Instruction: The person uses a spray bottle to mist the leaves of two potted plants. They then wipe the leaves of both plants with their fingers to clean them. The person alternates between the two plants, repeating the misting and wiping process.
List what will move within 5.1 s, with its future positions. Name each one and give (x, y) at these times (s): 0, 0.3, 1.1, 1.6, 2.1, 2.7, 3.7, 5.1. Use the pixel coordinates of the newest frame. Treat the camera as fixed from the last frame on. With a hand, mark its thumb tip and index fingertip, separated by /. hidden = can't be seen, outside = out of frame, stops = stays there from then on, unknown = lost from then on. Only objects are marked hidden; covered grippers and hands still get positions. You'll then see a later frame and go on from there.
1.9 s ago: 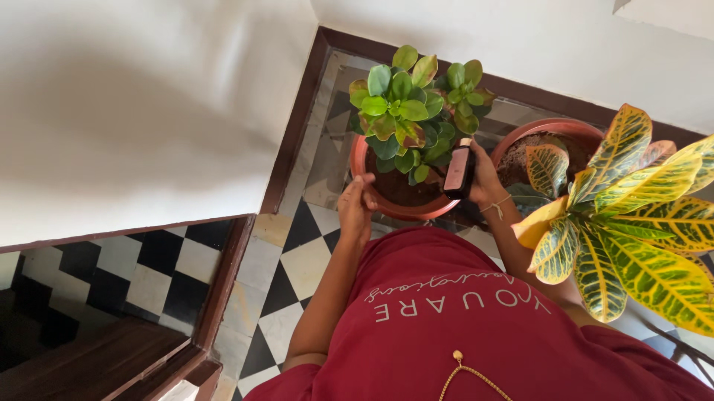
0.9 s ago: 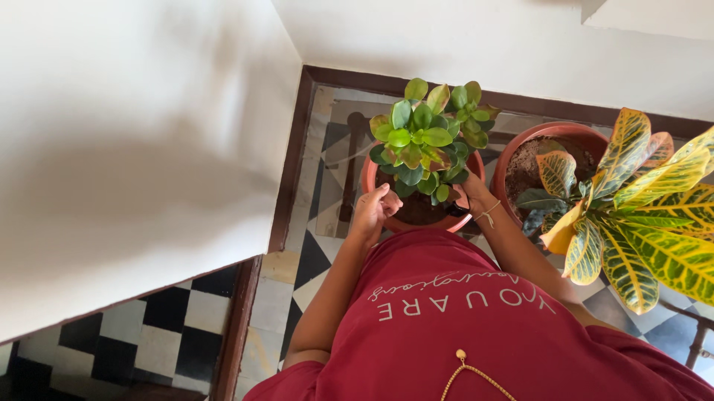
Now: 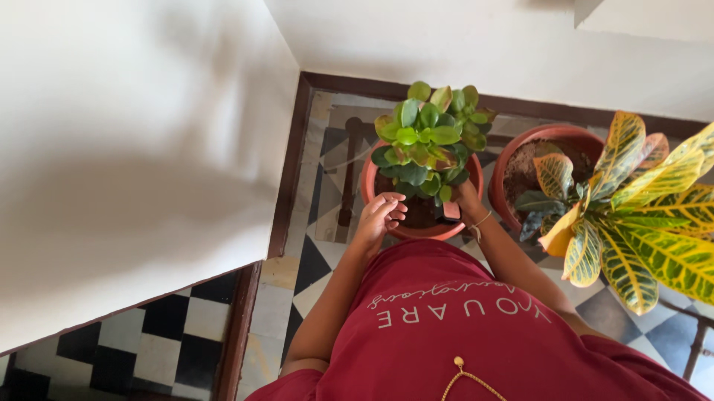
dark spray bottle with pink label and gold collar: (448, 207) (452, 205) (448, 210) (454, 199) (451, 197) (455, 209) (461, 217) (456, 227)
left hand: (393, 202)/(401, 199) (386, 203)/(381, 192) (373, 203)/(373, 195) (359, 202)/(357, 198) (346, 210)/(343, 206) (353, 204)/(363, 216) (371, 188)/(378, 193) (377, 201)/(382, 205)
right hand: (446, 171)/(434, 169) (451, 167)/(439, 162) (441, 175)/(450, 152) (449, 163)/(452, 142) (447, 166)/(456, 138) (443, 169)/(445, 149) (443, 188)/(440, 161) (443, 199)/(442, 169)

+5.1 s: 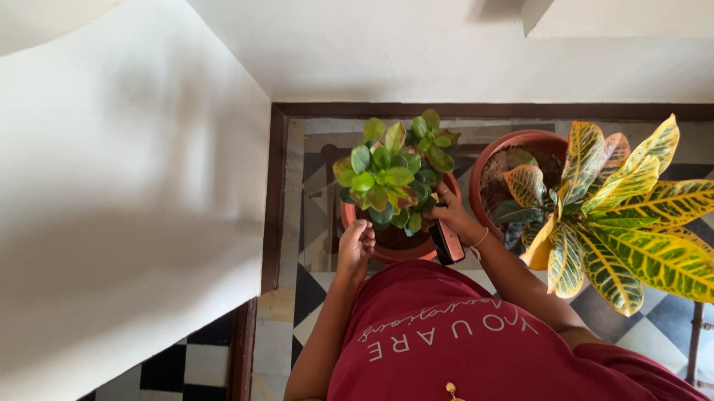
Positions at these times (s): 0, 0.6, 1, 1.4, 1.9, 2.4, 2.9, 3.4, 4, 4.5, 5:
dark spray bottle with pink label and gold collar: (444, 237) (446, 238) (445, 238) (443, 244) (438, 234) (434, 219) (426, 210) (488, 213) (476, 209) (461, 199) (478, 170)
left hand: (362, 222)/(368, 226) (363, 222)/(368, 226) (365, 224)/(370, 226) (366, 225)/(373, 228) (375, 235)/(380, 236) (362, 242)/(367, 245) (356, 227)/(362, 230) (338, 226)/(343, 229) (341, 223)/(345, 225) (319, 222)/(323, 224) (324, 218)/(329, 220)
right hand: (426, 211)/(421, 181) (424, 216)/(422, 177) (425, 218)/(422, 181) (423, 226)/(422, 191) (415, 221)/(412, 185) (410, 214)/(407, 196) (416, 184)/(409, 183) (471, 205)/(496, 174) (464, 190)/(477, 170) (453, 197)/(436, 170) (460, 175)/(432, 137)

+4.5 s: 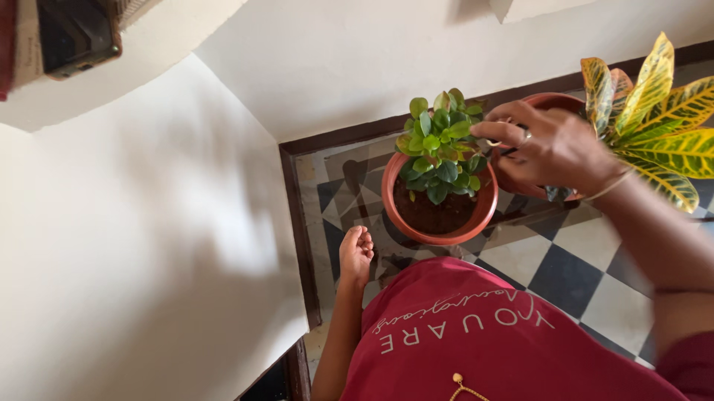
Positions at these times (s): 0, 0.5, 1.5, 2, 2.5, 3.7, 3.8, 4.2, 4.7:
dark spray bottle with pink label and gold collar: (508, 150) (524, 109) (513, 100) (492, 89) (477, 94) (513, 65) (518, 61) (517, 26) (512, 18)
left hand: (358, 229)/(363, 231) (363, 224)/(367, 226) (370, 223)/(375, 225) (368, 226)/(374, 229) (369, 228)/(374, 230) (448, 160)/(420, 115) (447, 161)/(420, 116) (452, 166)/(423, 118) (446, 159)/(396, 111)
right hand: (497, 153)/(477, 128) (505, 122)/(472, 90) (499, 106)/(461, 83) (476, 103)/(439, 83) (458, 107)/(423, 83) (471, 94)/(442, 85) (478, 86)/(446, 79) (463, 77)/(442, 60) (472, 59)/(430, 48)

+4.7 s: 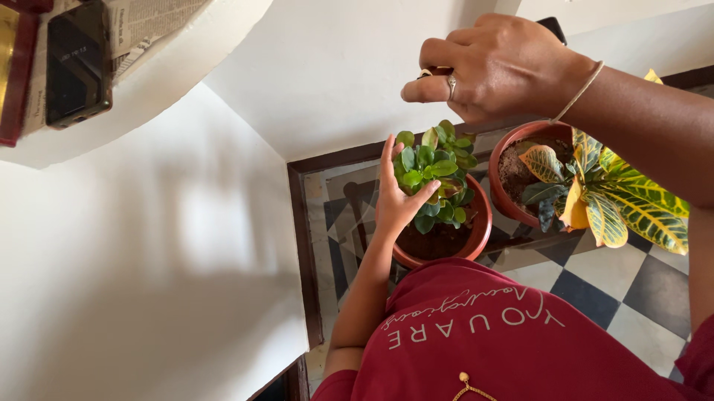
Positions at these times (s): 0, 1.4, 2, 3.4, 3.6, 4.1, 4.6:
dark spray bottle with pink label and gold collar: (485, 61) (527, 95) (550, 115) (505, 131) (502, 136) (505, 155) (496, 163)
left hand: (437, 183)/(388, 137) (432, 185)/(409, 149) (445, 198)/(421, 155) (446, 208)/(427, 173) (447, 211)/(428, 176) (423, 203)/(425, 178) (424, 206)/(425, 181)
right hand: (451, 97)/(407, 89) (499, 133)/(439, 121) (531, 127)/(489, 110) (462, 156)/(431, 144) (459, 177)/(421, 158) (464, 176)/(428, 167) (446, 185)/(426, 167)

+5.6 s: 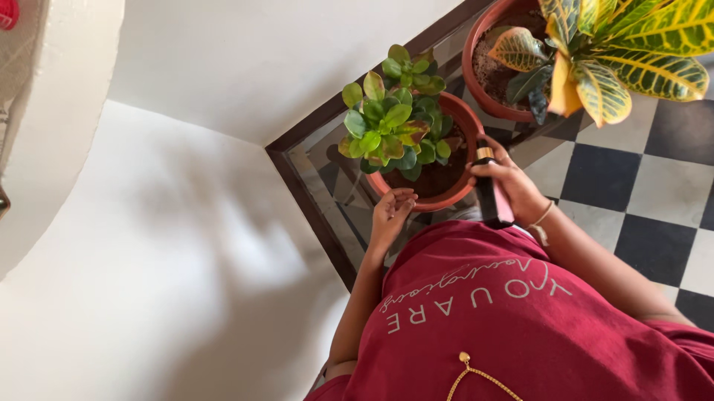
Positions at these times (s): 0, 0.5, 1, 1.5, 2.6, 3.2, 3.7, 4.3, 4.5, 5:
dark spray bottle with pink label and gold collar: (492, 192) (455, 145) (466, 141) (481, 162) (472, 168) (500, 132) (493, 117) (493, 97) (500, 95) (493, 147)
left hand: (410, 201)/(411, 190) (413, 202)/(412, 191) (408, 197)/(403, 186) (391, 191)/(381, 185) (426, 184)/(414, 173) (417, 189)/(414, 181) (410, 195)/(406, 187) (410, 196)/(405, 194) (411, 195)/(405, 199) (424, 197)/(427, 194)
right hand: (479, 170)/(479, 138) (437, 150)/(435, 117) (455, 147)/(444, 121) (466, 164)/(459, 147) (463, 171)/(449, 155) (480, 129)/(489, 92) (472, 111)/(488, 72) (477, 87)/(493, 48) (481, 81)/(500, 46) (474, 142)/(488, 88)

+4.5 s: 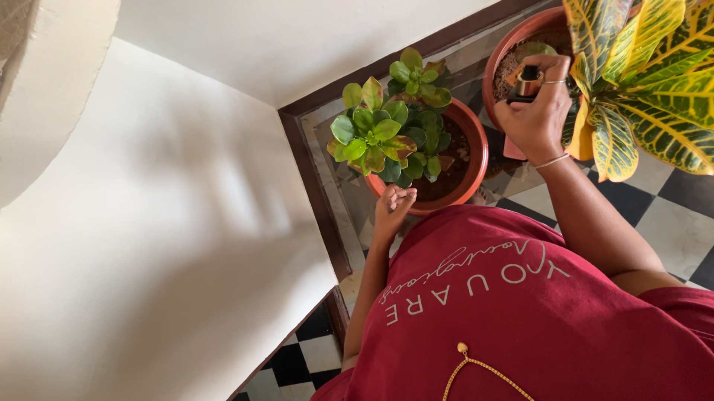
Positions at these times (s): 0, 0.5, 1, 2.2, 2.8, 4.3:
dark spray bottle with pink label and gold collar: (521, 115) (500, 167) (456, 241) (498, 226) (507, 214) (477, 157)
left hand: (411, 194)/(404, 197) (422, 199)/(426, 197) (444, 248)/(458, 221) (501, 219)/(495, 196) (499, 194)/(516, 196) (472, 143)/(477, 128)
right hand: (506, 97)/(533, 65) (484, 157)/(511, 106) (443, 228)/(438, 177) (618, 254)/(622, 237) (582, 208)/(583, 202) (555, 101)/(574, 88)

